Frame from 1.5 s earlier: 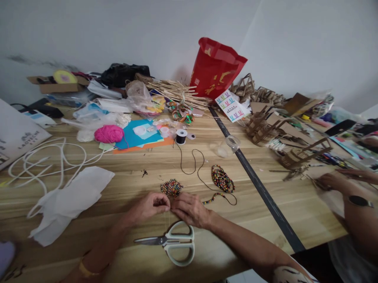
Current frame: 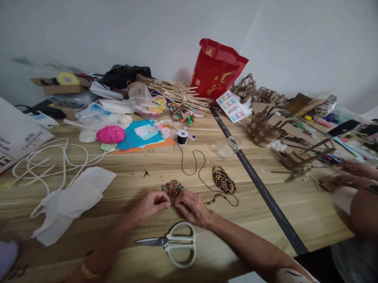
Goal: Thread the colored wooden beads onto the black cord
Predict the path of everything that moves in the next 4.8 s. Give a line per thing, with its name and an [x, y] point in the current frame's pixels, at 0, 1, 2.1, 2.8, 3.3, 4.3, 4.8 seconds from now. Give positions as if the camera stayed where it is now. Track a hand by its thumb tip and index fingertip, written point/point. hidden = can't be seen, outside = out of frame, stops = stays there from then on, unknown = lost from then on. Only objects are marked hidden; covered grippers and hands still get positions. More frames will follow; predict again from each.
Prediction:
left hand: [170, 204]/[168, 207] [162, 194]/[166, 195] [169, 202]/[169, 200] [171, 208]/[172, 205] stops
right hand: [177, 205]/[175, 207] [180, 195]/[179, 196] [179, 200]/[179, 202] [176, 207]/[175, 209] stops

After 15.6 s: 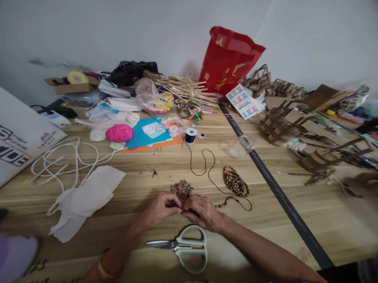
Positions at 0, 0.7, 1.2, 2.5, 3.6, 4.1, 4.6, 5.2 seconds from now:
black smartphone: [2, 214] [2, 214] [2, 214] [2, 214] [2, 214] hidden hidden [121, 228]
right hand: [184, 216]/[184, 213] [189, 209]/[188, 200] [197, 196]/[199, 199] [187, 207]/[188, 212] [190, 202]/[190, 207] [189, 201]/[190, 206] [190, 202]/[192, 207] [188, 203]/[188, 207]

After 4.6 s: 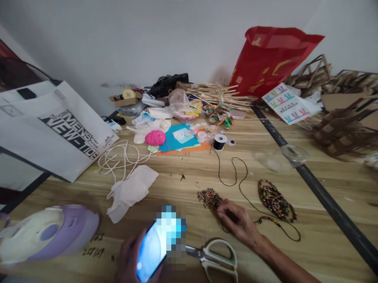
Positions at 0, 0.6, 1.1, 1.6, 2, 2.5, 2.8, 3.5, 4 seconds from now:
black smartphone: hidden [153, 222] [153, 224] [144, 233] [147, 226] [148, 224] [148, 222] stops

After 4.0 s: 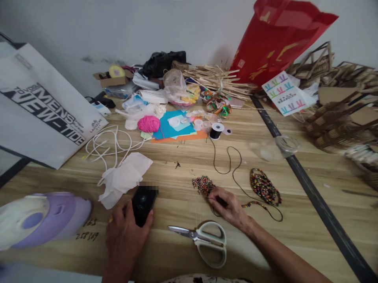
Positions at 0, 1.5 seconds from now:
black smartphone: [143, 205] [123, 234]
left hand: [148, 208]/[130, 200] [64, 276]/[76, 263]

